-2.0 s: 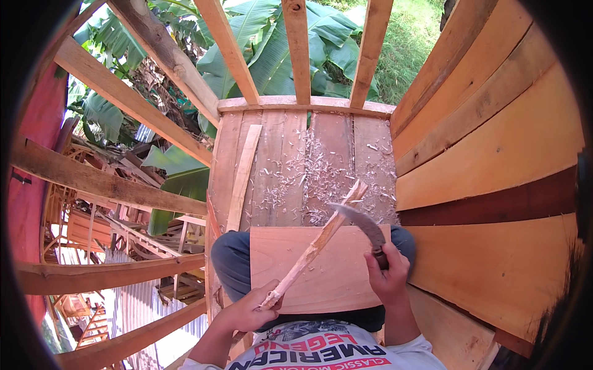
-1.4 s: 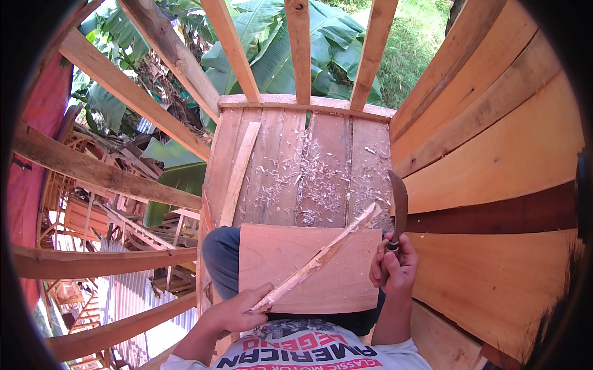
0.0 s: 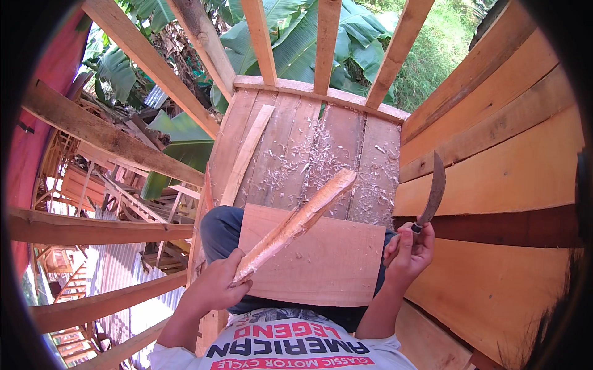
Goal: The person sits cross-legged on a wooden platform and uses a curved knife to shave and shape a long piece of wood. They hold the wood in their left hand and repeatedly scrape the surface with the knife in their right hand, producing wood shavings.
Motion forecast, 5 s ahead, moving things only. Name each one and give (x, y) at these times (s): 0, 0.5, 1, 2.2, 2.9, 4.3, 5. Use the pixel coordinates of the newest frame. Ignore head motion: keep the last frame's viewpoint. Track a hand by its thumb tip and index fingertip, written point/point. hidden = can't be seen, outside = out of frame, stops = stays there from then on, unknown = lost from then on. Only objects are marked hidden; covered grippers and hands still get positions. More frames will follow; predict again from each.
curved knife with dark handle: (430, 209) (362, 232) (297, 258) (321, 245) (321, 232) (305, 238) (310, 239)
long split piece of wood: (294, 227) (286, 238) (272, 265) (278, 270) (277, 267) stops
left hand: (251, 281)/(243, 263) (259, 290)/(239, 276) (258, 313)/(239, 306) stops
right hand: (400, 229)/(413, 217) (361, 250)/(360, 245) (302, 267)/(318, 270) (327, 249)/(348, 255) (320, 239)/(348, 241) (315, 266)/(319, 269) (321, 256)/(327, 250)

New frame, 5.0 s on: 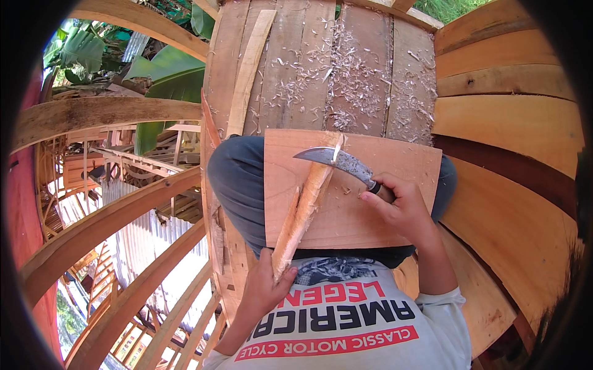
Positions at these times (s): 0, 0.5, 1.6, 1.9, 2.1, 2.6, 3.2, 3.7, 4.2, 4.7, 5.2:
curved knife with dark handle: (352, 166) (375, 142) (373, 155) (398, 151) (364, 168) (358, 196) (448, 128) (367, 180) (364, 182) (470, 120) (425, 126)
long split piece of wood: (307, 205) (306, 205) (304, 209) (306, 209) (306, 211) (310, 208) (315, 216) stops
right hand: (370, 189)/(374, 180) (381, 180)/(377, 181) (384, 188)/(383, 190) (399, 181)/(401, 181) (379, 196)/(381, 188) (373, 209)/(387, 211) (452, 143)/(456, 158) (379, 190)/(404, 196) (372, 196)/(399, 205) (463, 124)/(470, 150) (426, 137)/(441, 158)

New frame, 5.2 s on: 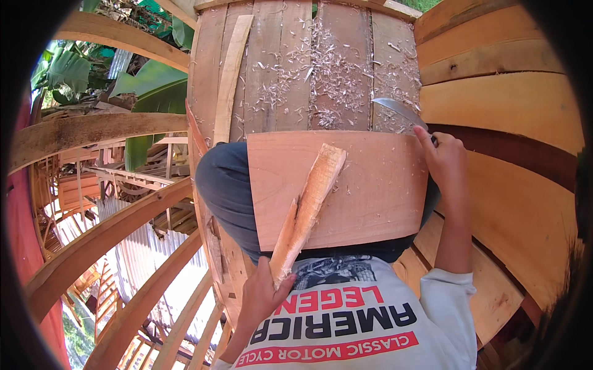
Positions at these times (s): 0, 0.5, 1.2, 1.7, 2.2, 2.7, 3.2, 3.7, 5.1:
curved knife with dark handle: (412, 117) (387, 140) (461, 136) (385, 163) (338, 190) (345, 175) (350, 164) (352, 173) (439, 97)
long split piece of wood: (308, 212) (286, 185) (429, 121) (295, 176) (289, 206) (298, 207) (298, 205) (295, 214) (315, 227)
left hand: (294, 274)/(272, 268) (279, 274)/(258, 257) (381, 223)/(353, 184) (289, 266)/(267, 239) (287, 280)/(268, 260) (289, 279)/(267, 259) (292, 278)/(268, 258) (287, 283)/(267, 268) (292, 294)/(273, 275)
right hand: (414, 128)/(432, 148) (385, 151)/(394, 171) (424, 166)/(416, 155) (393, 177)/(386, 191) (350, 202)/(369, 202) (353, 185)/(379, 181) (355, 173)/(386, 169) (358, 185)/(386, 186) (439, 103)/(452, 133)

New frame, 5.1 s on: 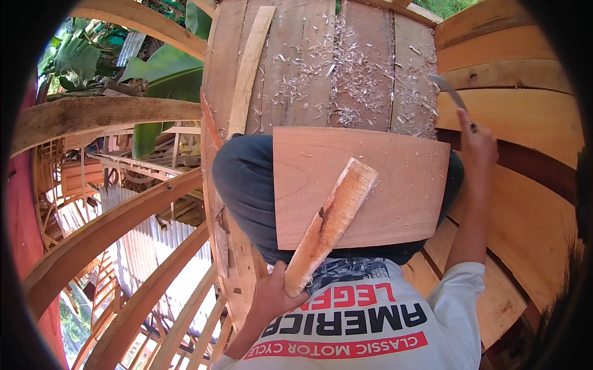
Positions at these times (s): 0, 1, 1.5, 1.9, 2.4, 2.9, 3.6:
curved knife with dark handle: (461, 105) (508, 167) (501, 155) (489, 155) (455, 178) (417, 185) (397, 188)
long split piece of wood: (331, 226) (418, 188) (419, 208) (401, 201) (375, 208) (335, 204) (322, 215)
left hand: (304, 292)/(286, 273) (368, 270)/(349, 239) (402, 271)/(402, 241) (395, 253)/(371, 240) (378, 252)/(373, 229) (341, 250)/(336, 224) (331, 260)/(327, 225)
right hand: (460, 111)/(469, 141) (485, 173)/(470, 176) (486, 180)/(455, 175) (483, 171)/(451, 177) (458, 189)/(465, 195) (426, 195)/(439, 199) (403, 192)/(438, 190)

